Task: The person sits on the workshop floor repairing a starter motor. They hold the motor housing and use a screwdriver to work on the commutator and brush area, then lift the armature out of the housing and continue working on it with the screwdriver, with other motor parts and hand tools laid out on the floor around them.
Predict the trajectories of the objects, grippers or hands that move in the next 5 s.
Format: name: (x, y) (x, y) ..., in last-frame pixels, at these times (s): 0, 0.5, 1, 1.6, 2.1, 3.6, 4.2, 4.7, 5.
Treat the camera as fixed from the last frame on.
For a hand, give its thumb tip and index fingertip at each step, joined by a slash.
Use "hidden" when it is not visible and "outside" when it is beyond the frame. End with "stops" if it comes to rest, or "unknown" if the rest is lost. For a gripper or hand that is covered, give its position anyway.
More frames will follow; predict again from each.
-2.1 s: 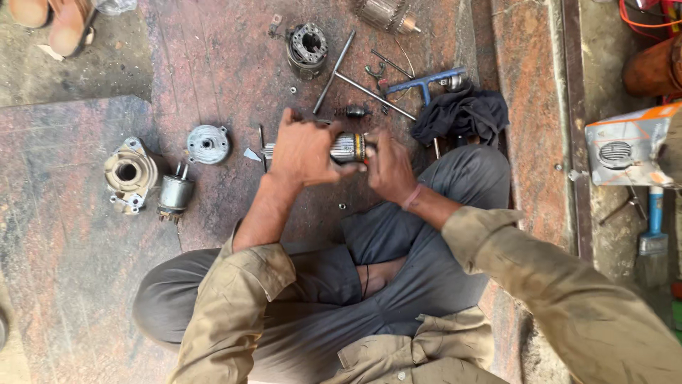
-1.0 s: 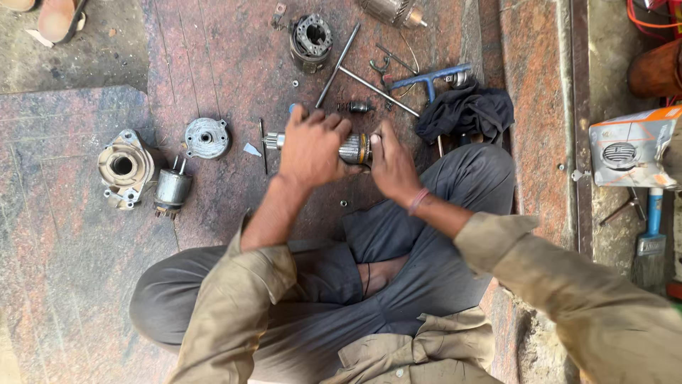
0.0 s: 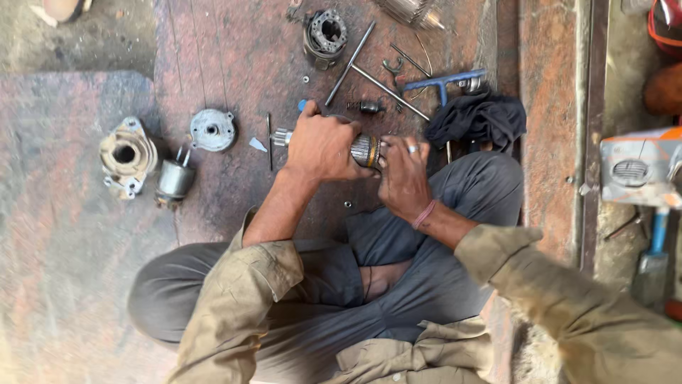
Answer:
starter motor armature with pinion shaft: (332, 145) (327, 145) (315, 148) (319, 149) stops
dark strip of sandpaper: (384, 154) (370, 154) (358, 155) hidden hidden hidden hidden hidden hidden
left hand: (369, 177)/(347, 141) (365, 177)/(348, 134) (357, 180)/(337, 136) (343, 132)/(336, 136) (348, 125)/(340, 134) (357, 126)/(345, 139) (356, 128)/(340, 139) (360, 137)/(348, 132) (358, 137)/(346, 133)
right hand: (385, 168)/(383, 158) (376, 142)/(380, 135) (358, 147)/(354, 150) (368, 154)/(371, 147) (372, 164)/(373, 152) (373, 166)/(373, 155) (367, 173)/(369, 163) (369, 142)/(368, 142) (370, 174)/(372, 160)

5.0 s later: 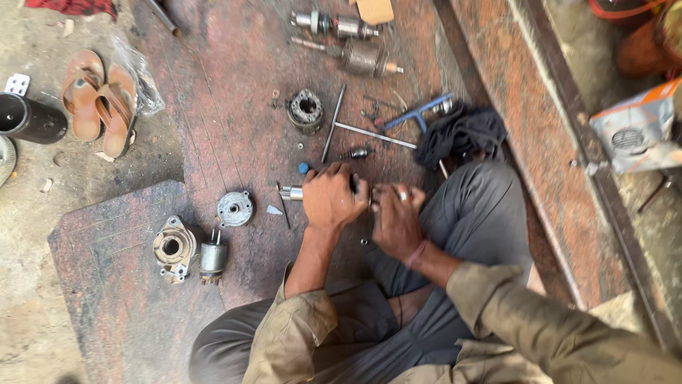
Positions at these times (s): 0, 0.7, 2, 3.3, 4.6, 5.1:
right hand: (378, 209)/(376, 196) (377, 212)/(376, 200) (370, 193)/(367, 199) (374, 196)/(376, 190) (371, 208)/(374, 195) (365, 186)/(362, 194)

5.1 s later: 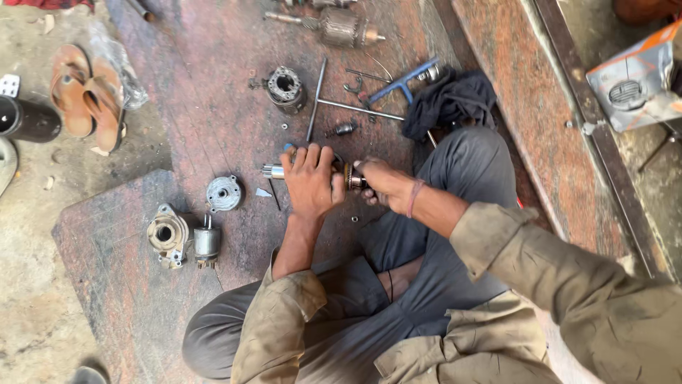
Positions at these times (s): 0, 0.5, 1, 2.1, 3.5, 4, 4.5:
left hand: (339, 169)/(327, 159) (340, 164)/(329, 158) (338, 159)/(330, 158) (340, 156)/(331, 155) (349, 169)/(337, 158) (349, 163)/(338, 160) (352, 161)/(340, 158)
right hand: (356, 164)/(355, 172) (361, 163)/(366, 159) (359, 169)/(364, 166) (361, 183)/(365, 174) (362, 168)/(360, 175) (365, 169)/(368, 163) (364, 185)/(367, 175)

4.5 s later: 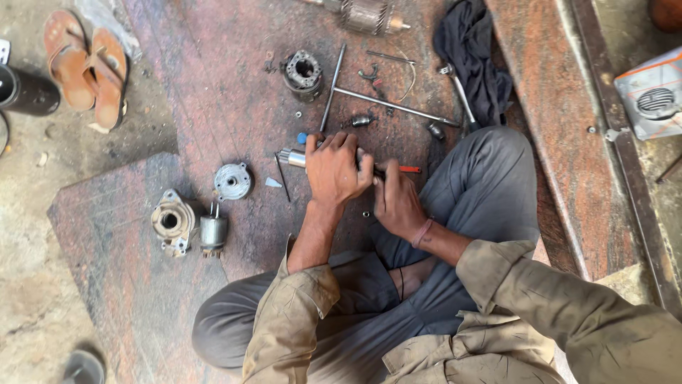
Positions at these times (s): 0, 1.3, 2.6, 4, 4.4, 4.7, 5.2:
dark strip of sandpaper: (380, 175) (382, 172) (386, 172) stops
right hand: (377, 179)/(380, 170) (378, 167)/(376, 178) (387, 162)/(383, 172) (388, 162)/(392, 149) (383, 174)/(386, 165) (387, 153)/(384, 159) (387, 167)/(390, 160)

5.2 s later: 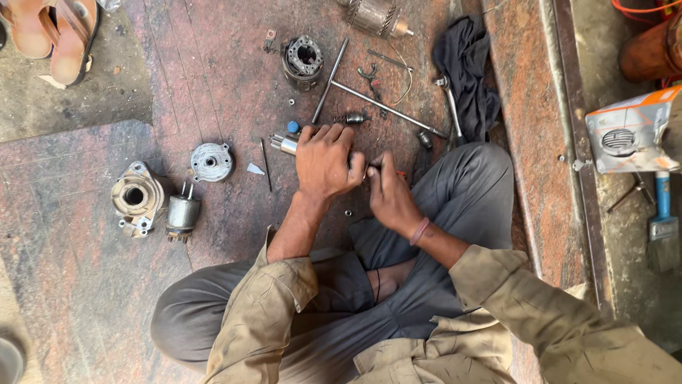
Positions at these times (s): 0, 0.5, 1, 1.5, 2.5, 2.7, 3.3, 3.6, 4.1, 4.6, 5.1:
red hacksaw blade: (399, 173) (399, 173) (399, 173) (399, 173) (399, 173) (399, 173) (370, 170) (379, 142) (423, 182) (402, 200) (396, 206)
dark strip of sandpaper: (374, 167) (372, 173) (370, 175) (372, 180) (391, 182) (412, 140) (398, 128) stops
left hand: (359, 154)/(348, 144) (356, 155)/(346, 139) (355, 160)/(344, 145) (358, 166)/(345, 150) (355, 181)/(349, 154) (354, 184)/(346, 158) (354, 166)/(341, 158) (360, 169)/(349, 148) (363, 169)/(353, 144) (362, 171)/(355, 145) (364, 169)/(357, 138)
right hand: (372, 169)/(376, 163) (368, 178)/(373, 168) (369, 176)/(373, 167) (372, 180)/(377, 170) (391, 174)/(386, 174) (408, 148)/(412, 132) (378, 189)/(375, 176) (391, 152)/(385, 141) (443, 207)/(440, 188) (406, 206)/(405, 196) (406, 208)/(402, 199)

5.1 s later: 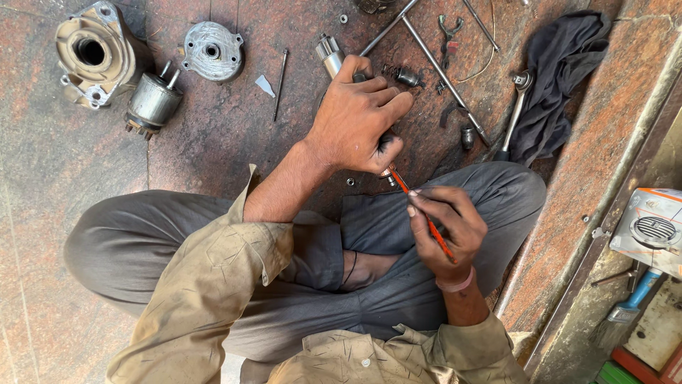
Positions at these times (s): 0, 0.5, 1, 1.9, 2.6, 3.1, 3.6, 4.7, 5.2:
left hand: (390, 142)/(401, 103) (390, 135)/(396, 104) (390, 130)/(396, 91) (390, 131)/(396, 93) (389, 129)/(394, 92) (391, 127)/(394, 90) (391, 128)/(394, 93) (392, 133)/(399, 93) (391, 126)/(397, 88)
right hand: (415, 205)/(418, 196) (406, 196)/(408, 186) (410, 195)/(411, 187) (406, 195)/(406, 192) (409, 196)/(409, 189) (405, 187)/(406, 178) (418, 192)/(418, 183) (412, 192)/(413, 184) (409, 193)/(409, 193)

